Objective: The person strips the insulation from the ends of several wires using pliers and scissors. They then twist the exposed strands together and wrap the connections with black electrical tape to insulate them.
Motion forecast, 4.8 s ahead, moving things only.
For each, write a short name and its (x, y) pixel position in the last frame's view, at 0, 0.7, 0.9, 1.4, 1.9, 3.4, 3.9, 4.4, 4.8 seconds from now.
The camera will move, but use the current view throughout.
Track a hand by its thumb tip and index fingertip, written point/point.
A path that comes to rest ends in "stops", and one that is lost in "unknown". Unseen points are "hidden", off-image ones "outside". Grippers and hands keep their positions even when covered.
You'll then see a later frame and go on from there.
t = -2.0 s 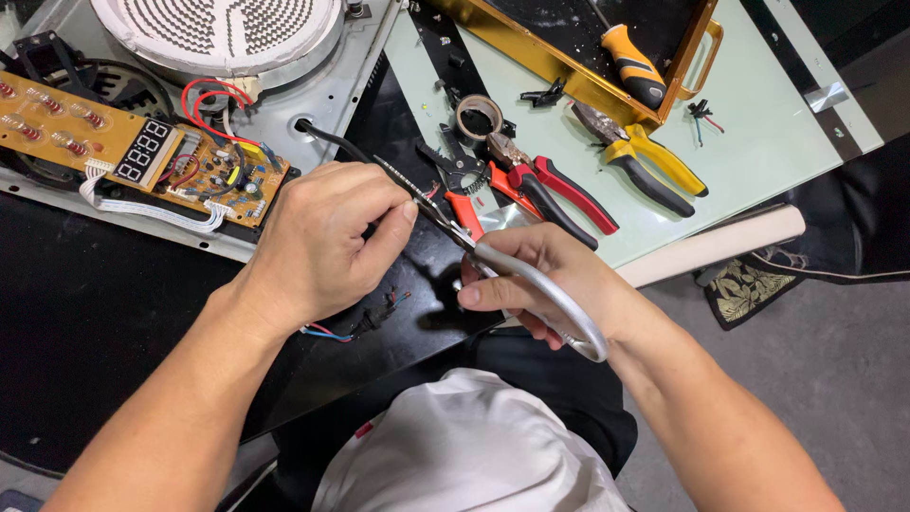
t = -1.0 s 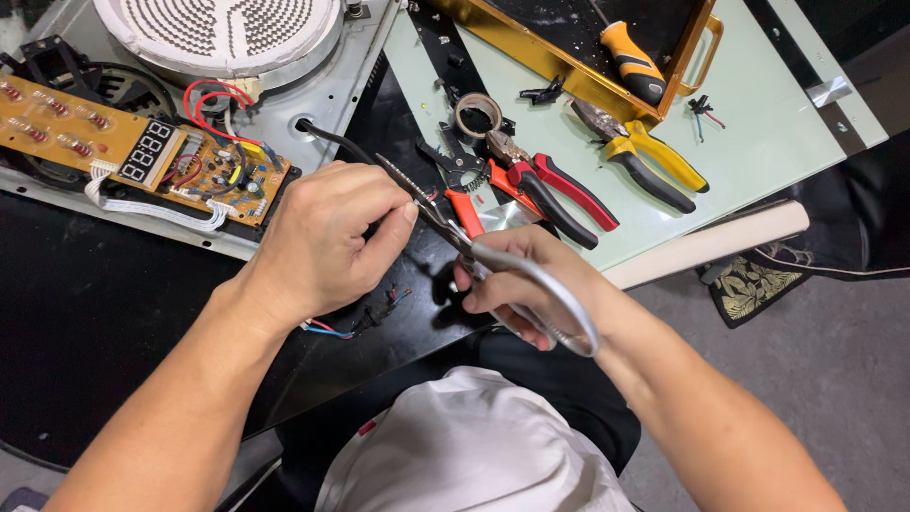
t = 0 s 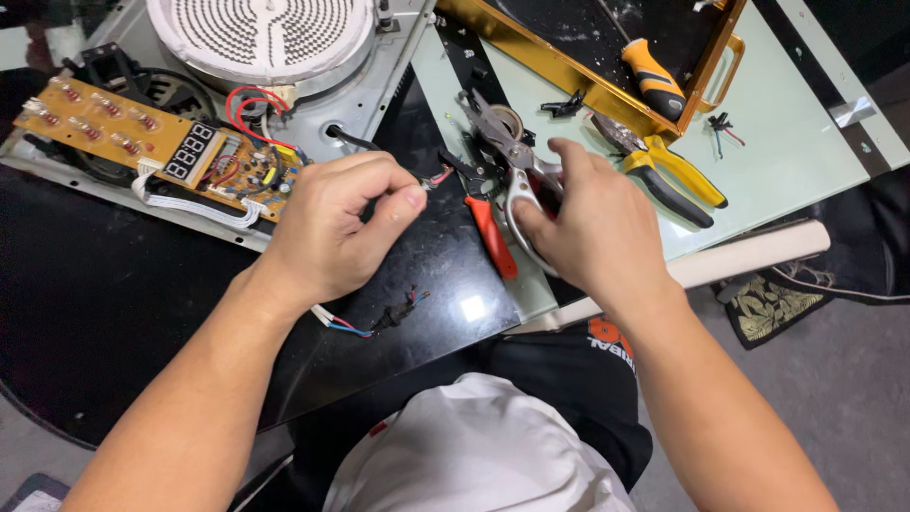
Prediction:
silver scissors: (522, 171) (514, 149) stops
black power cord: (370, 146) (363, 144) (362, 142) (366, 140) (398, 162) (361, 142) (352, 138) stops
left hand: (419, 193)/(410, 199) (416, 190)/(410, 201) (412, 180)/(406, 195) (404, 181)/(399, 191) (401, 199)/(401, 152) (420, 196)/(423, 193) (425, 201)/(423, 196) stops
right hand: (515, 198)/(555, 140) (454, 175)/(437, 174) (454, 162)/(437, 164) (453, 153)/(433, 163) (444, 167)/(438, 158) (431, 211)/(453, 191) (449, 210)/(454, 199) (448, 209)/(459, 203) (438, 219)/(452, 210)

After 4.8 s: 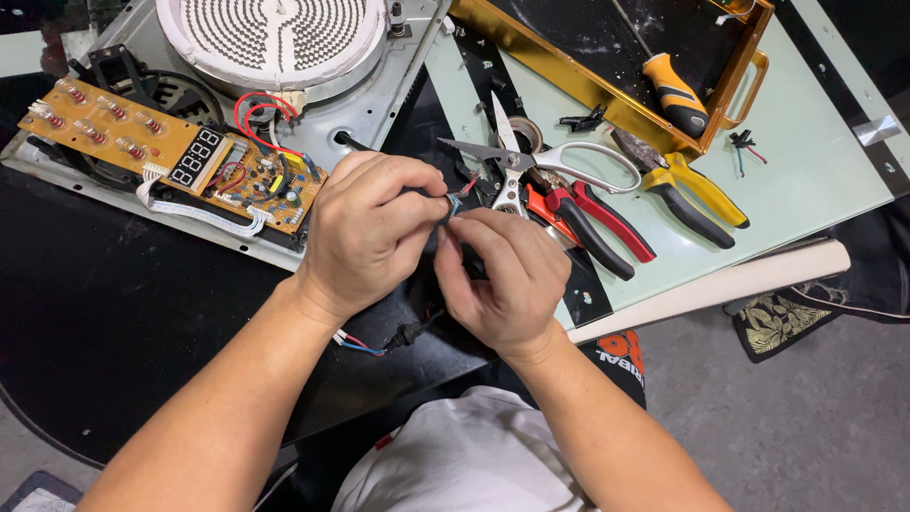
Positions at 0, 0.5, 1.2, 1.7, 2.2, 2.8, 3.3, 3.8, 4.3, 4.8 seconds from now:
black power cord: (364, 149) (365, 149) (442, 160) (444, 164) (364, 153) (355, 152) (362, 158) (348, 155) (342, 156) (341, 155)
left hand: (435, 215)/(436, 210) (437, 206)/(444, 198) (428, 168)/(425, 163) (426, 182)/(429, 180) (455, 196)/(447, 195) (465, 207)/(452, 198) (463, 212)/(469, 184) (440, 179)/(439, 157) (444, 174)/(440, 159) (445, 181)/(441, 167)
right hand: (445, 231)/(459, 223) (451, 218)/(461, 211) (437, 186)/(445, 178) (441, 198)/(463, 187) (471, 193)/(481, 188) (474, 202)/(489, 204) (467, 201)/(482, 209) (452, 181)/(465, 187) (466, 190)/(477, 195) (454, 183)/(465, 179)

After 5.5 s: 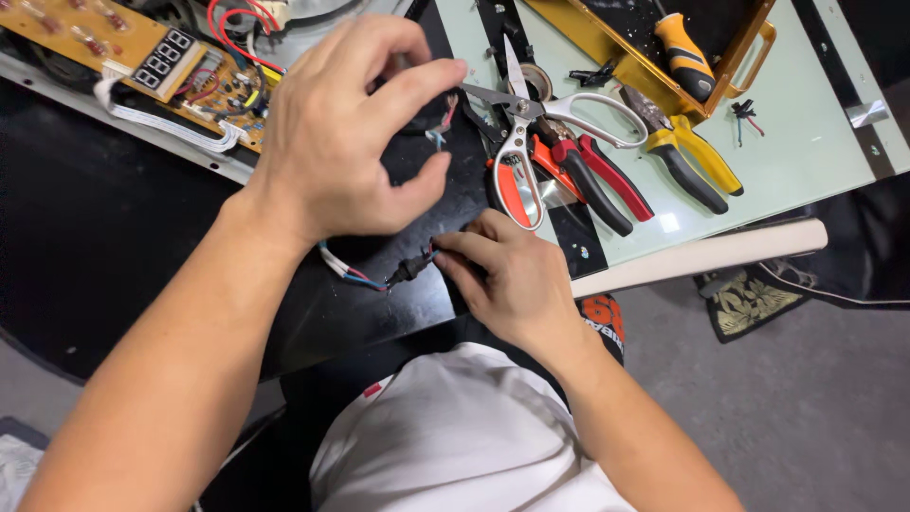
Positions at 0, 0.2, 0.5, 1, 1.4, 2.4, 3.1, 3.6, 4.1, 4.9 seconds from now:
yellow-handled pliers: (670, 135) (670, 135) (670, 135) (670, 135) (675, 111) (556, 219) (558, 215) (544, 218) (547, 248) (551, 249)
white cable with black taped splice: (409, 267) (449, 268) (452, 309) (477, 284) (441, 244) (407, 252) (410, 273) (414, 280) (412, 300) (377, 292)
left hand: (443, 154)/(457, 70) (434, 233)/(421, 182) (453, 284)/(438, 270) (462, 294)/(461, 275) (436, 257)/(434, 233) (409, 241)/(406, 236) (411, 257)/(408, 249) (418, 264)/(418, 253) (417, 283)/(420, 275) (425, 278)/(422, 265)
right hand: (439, 260)/(443, 239) (451, 271)/(461, 260) (466, 289)/(468, 280) (479, 275)/(480, 271) (660, 157)/(697, 135) (608, 255)/(572, 191) (628, 244)/(581, 200) (614, 243)/(570, 204) (611, 276)/(566, 247) (623, 286)/(571, 241)

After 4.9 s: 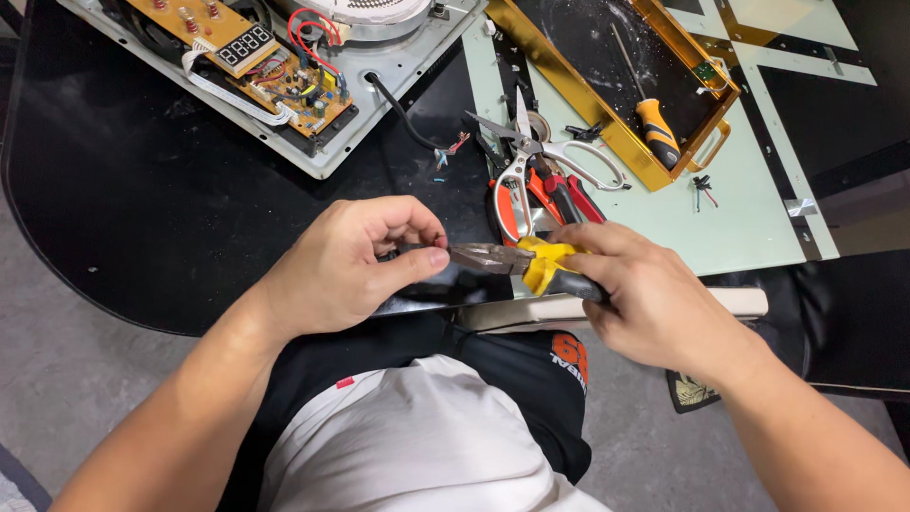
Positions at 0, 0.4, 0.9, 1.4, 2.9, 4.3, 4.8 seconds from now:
yellow-handled pliers: (542, 263) (599, 221) (531, 231) (541, 253) (549, 222) (528, 248) (560, 214)
white cable with black taped splice: (412, 249) (399, 204) (406, 218) (415, 226) (405, 225) (412, 228) (390, 211)
left hand: (440, 262)/(437, 254) (400, 213)/(396, 209) (435, 230)/(424, 215) (437, 237)/(428, 227) (432, 228)/(427, 230) (426, 236)/(416, 224) (420, 211)/(408, 205)
right hand: (596, 304)/(557, 260) (646, 263)/(620, 218) (587, 276)/(540, 232) (593, 296)/(550, 258) (600, 251)/(579, 210) (585, 294)/(537, 267) (590, 269)/(568, 217)

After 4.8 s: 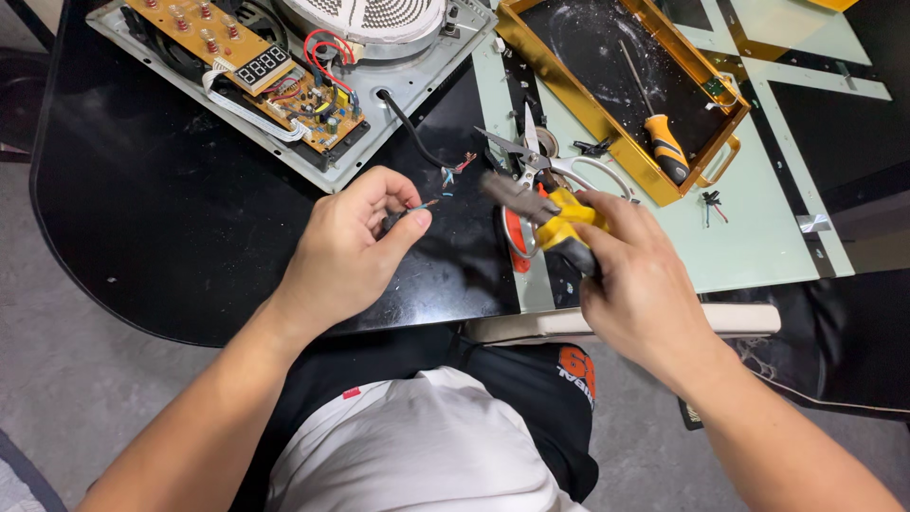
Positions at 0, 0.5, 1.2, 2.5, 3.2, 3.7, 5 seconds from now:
yellow-handled pliers: (564, 220) (541, 254) (559, 241) (575, 181) (568, 171) (570, 175) (623, 175)
black power cord: (415, 137) (415, 137) (455, 130) (452, 130) (452, 135) (453, 135) (397, 102)
white cable with black taped splice: (398, 218) (408, 196) hidden hidden hidden hidden hidden
left hand: (427, 217)/(415, 211) (428, 213)/(426, 205) (470, 158)/(467, 144) (489, 161)/(479, 149) (488, 165)/(479, 150) (487, 166)/(474, 151) (477, 164)/(474, 152)
right hand: (595, 275)/(573, 224) (553, 332)/(530, 275) (564, 315)/(549, 266) (620, 209)/(616, 180) (608, 179)/(628, 158) (615, 201)/(612, 176) (589, 268)/(602, 194)

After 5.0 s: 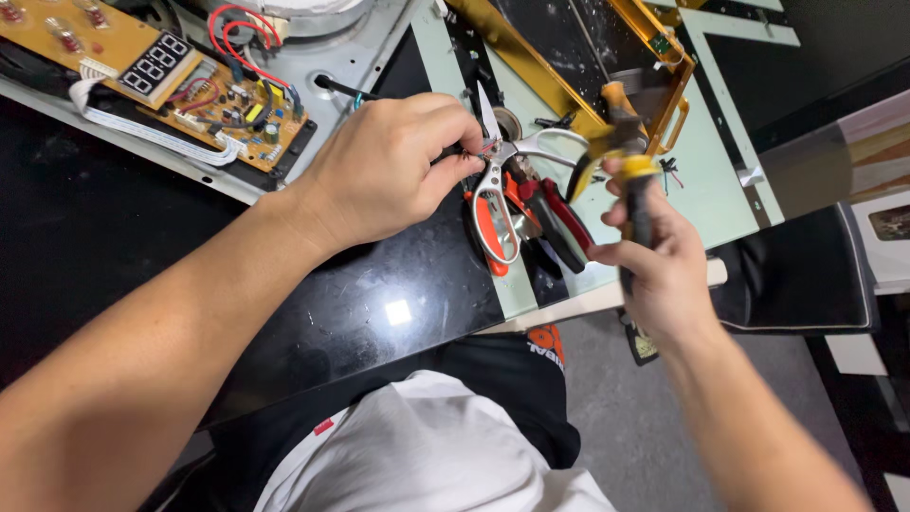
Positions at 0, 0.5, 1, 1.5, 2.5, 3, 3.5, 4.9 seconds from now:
yellow-handled pliers: (628, 156) (661, 153) (591, 178) (592, 170) (573, 216) (615, 184) (608, 183) (553, 248)
black power cord: (373, 97) (379, 99) (368, 91) (366, 94) (392, 100) (366, 93) (371, 96) (400, 107)
left hand: (473, 163)/(469, 148) (476, 163)/(470, 148) (477, 154)/(470, 143) (479, 163)/(469, 148) (477, 166)/(473, 160) (480, 171)/(474, 153) (479, 167)/(477, 155) (480, 176)/(483, 161)
right hand: (595, 263)/(604, 179) (612, 253)/(621, 188) (629, 193)/(626, 172) (635, 183)/(647, 157) (667, 286)/(604, 258) (668, 241)/(644, 179) (659, 220)/(649, 176) (610, 326)/(548, 292)

